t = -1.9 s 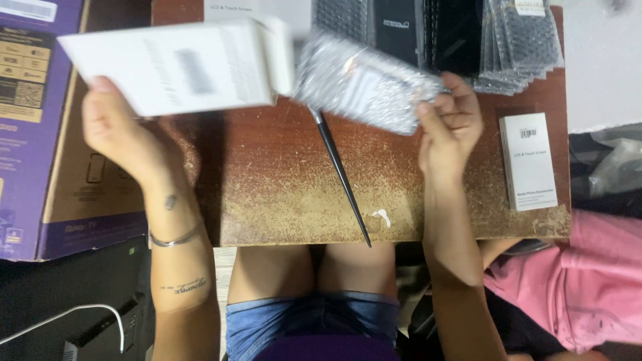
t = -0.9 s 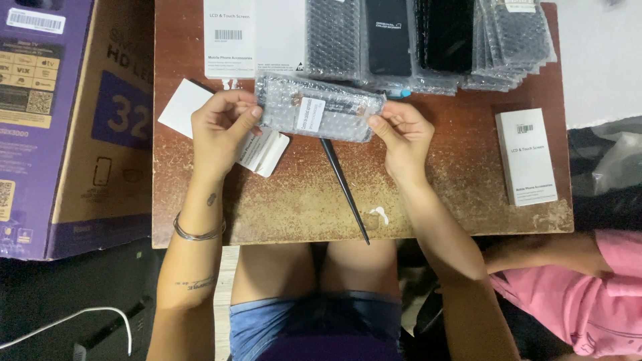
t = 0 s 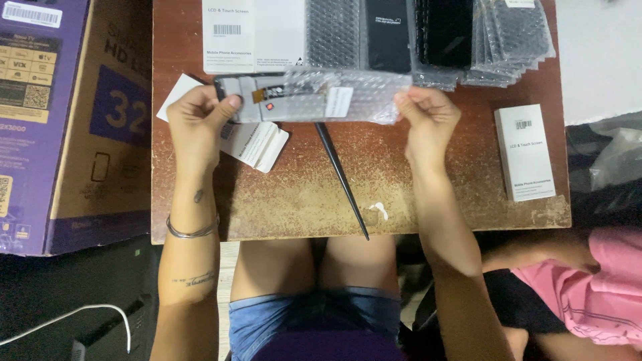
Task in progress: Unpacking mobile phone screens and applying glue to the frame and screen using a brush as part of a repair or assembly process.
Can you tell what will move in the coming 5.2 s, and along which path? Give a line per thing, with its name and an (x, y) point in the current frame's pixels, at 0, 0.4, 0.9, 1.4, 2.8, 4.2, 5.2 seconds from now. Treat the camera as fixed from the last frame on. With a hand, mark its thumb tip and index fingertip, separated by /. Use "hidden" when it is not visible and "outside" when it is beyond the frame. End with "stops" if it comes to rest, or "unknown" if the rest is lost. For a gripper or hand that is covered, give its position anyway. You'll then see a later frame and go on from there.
bubble wrap sleeve: (346, 96) (403, 125) stops
phone screen with frame: (281, 97) (248, 94) (282, 112) (213, 99) (218, 91) (233, 97) (283, 113)
black-handled brush with yellow bristles: (335, 162) (335, 162) (335, 162) (343, 168) (337, 167) (378, 148) (353, 159)
left hand: (244, 94)/(237, 90) (195, 81)/(199, 84) (318, 148)/(301, 93) (189, 98)/(238, 64) (208, 91)/(243, 62) (236, 129)/(252, 66) (270, 174)/(292, 91)
right hand: (400, 93)/(406, 88) (441, 75)/(484, 55) (311, 173)/(343, 100) (333, 163)/(318, 145) (326, 174)/(313, 164) (368, 133)/(355, 129) (334, 169)/(318, 164)

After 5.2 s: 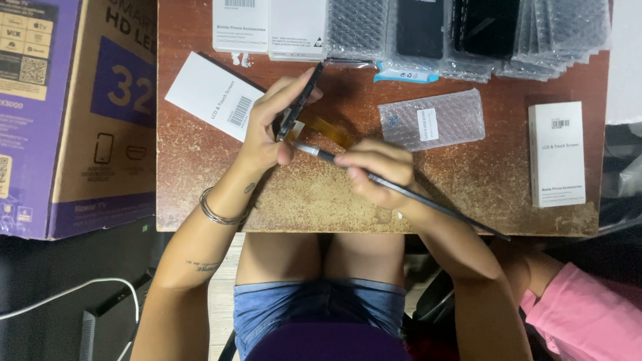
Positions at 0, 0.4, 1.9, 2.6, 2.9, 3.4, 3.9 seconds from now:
phone screen with frame: (299, 101) (292, 97) (298, 100) (295, 97) (318, 111) (316, 114) (319, 117)
black-handled brush with yellow bristles: (395, 187) (396, 164) (396, 175) (403, 185) (397, 186) (428, 172) (409, 178)
left hand: (282, 170)/(311, 75) (257, 104)/(320, 97) (264, 96)/(330, 100) (260, 104)/(324, 103) (290, 127)/(331, 116) (281, 137)/(334, 116) (289, 134)/(335, 133)
right hand: (352, 167)/(335, 161) (378, 149)/(365, 132) (376, 157)/(363, 143) (373, 160)/(359, 150) (379, 180)/(372, 168) (416, 161)/(404, 151) (391, 169)/(381, 159)

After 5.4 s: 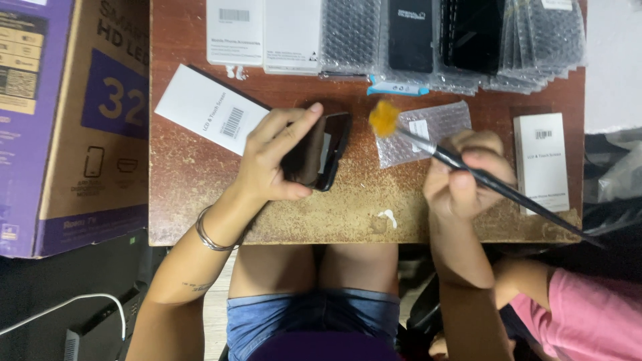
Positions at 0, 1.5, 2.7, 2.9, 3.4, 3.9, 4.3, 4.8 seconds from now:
phone screen with frame: (320, 150) (309, 160) (300, 126) (308, 130) (319, 147) (317, 140) (302, 129) (282, 107)
black-handled brush with yellow bristles: (483, 178) (463, 232) (439, 205) (439, 186) (464, 151) (463, 158) (427, 169) (423, 185)
left hand: (307, 205)/(316, 107) (272, 207)/(320, 119) (286, 137)/(310, 102) (297, 142)/(313, 95) (316, 169)/(331, 117) (306, 157)/(314, 105) (287, 141)/(319, 112) (265, 116)/(308, 131)
right hand: (461, 174)/(465, 164) (409, 228)/(403, 213) (385, 187)/(377, 171) (408, 175)/(395, 152) (450, 142)/(431, 136) (430, 145)/(413, 141) (398, 161)/(382, 154) (372, 183)/(356, 177)

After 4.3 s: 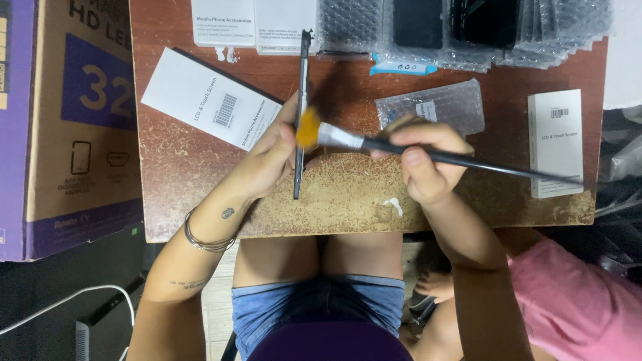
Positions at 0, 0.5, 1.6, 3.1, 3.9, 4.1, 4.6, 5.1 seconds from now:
phone screen with frame: (302, 114) (278, 90) (292, 90) (313, 128) (301, 124) (307, 131) (293, 136) (296, 144)
black-handled brush with yellow bristles: (441, 156) (437, 174) (458, 191) (382, 166) (403, 204) (400, 172) (407, 177) (400, 176)
left hand: (286, 128)/(320, 95) (260, 101)/(308, 116) (257, 91)/(313, 83) (226, 105)/(339, 127) (236, 118)/(333, 127) (227, 120)/(336, 127) (235, 101)/(331, 111) (274, 99)/(338, 116)
right hand: (409, 148)/(391, 141) (380, 173)/(362, 167) (409, 179)/(396, 175) (354, 165)/(352, 142) (360, 196)/(348, 176) (375, 160)/(367, 148) (390, 164)/(370, 152) (380, 165)/(364, 153)

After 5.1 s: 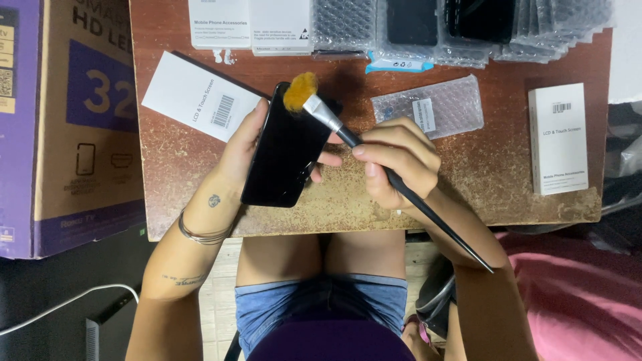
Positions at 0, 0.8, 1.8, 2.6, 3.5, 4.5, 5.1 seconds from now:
phone screen with frame: (289, 144) (293, 144) (286, 129) (276, 127) (286, 136) (298, 144) (299, 145)
black-handled brush with yellow bristles: (389, 175) (418, 198) (382, 190) (398, 195) (413, 174) (406, 179) (403, 177)
left hand: (265, 101)/(330, 117) (261, 97)/(330, 113) (242, 98)/(315, 109) (229, 90)/(306, 97) (243, 93)/(326, 115) (265, 98)/(332, 117) (266, 112)/(331, 129)
right hand: (369, 165)/(353, 153) (351, 191)/(331, 198) (337, 179)/(317, 180) (363, 184)/(342, 188) (383, 149)/(375, 137) (386, 167)/(367, 163) (371, 158)/(355, 145)

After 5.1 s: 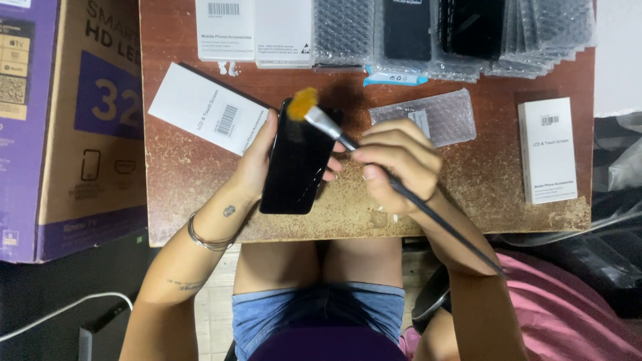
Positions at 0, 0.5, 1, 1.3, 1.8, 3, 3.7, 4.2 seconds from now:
phone screen with frame: (299, 155) (296, 150) (295, 153) (295, 153) (270, 129) (265, 132) (292, 147) (307, 148)
black-handled brush with yellow bristles: (397, 186) (415, 184) (425, 182) (423, 184) (414, 203) (380, 353) (406, 154) (430, 173)
left hand: (268, 123)/(330, 140) (262, 117)/(324, 129) (258, 121)/(323, 128) (261, 112)/(328, 119) (223, 96)/(292, 94) (212, 97)/(296, 89) (258, 102)/(324, 115) (272, 110)/(336, 120)
right hand: (367, 167)/(352, 155) (388, 165)/(370, 158) (398, 162)/(381, 157) (393, 159)/(375, 152) (386, 186)/(358, 177) (343, 260)/(355, 273) (380, 140)/(376, 137) (382, 152)/(382, 152)

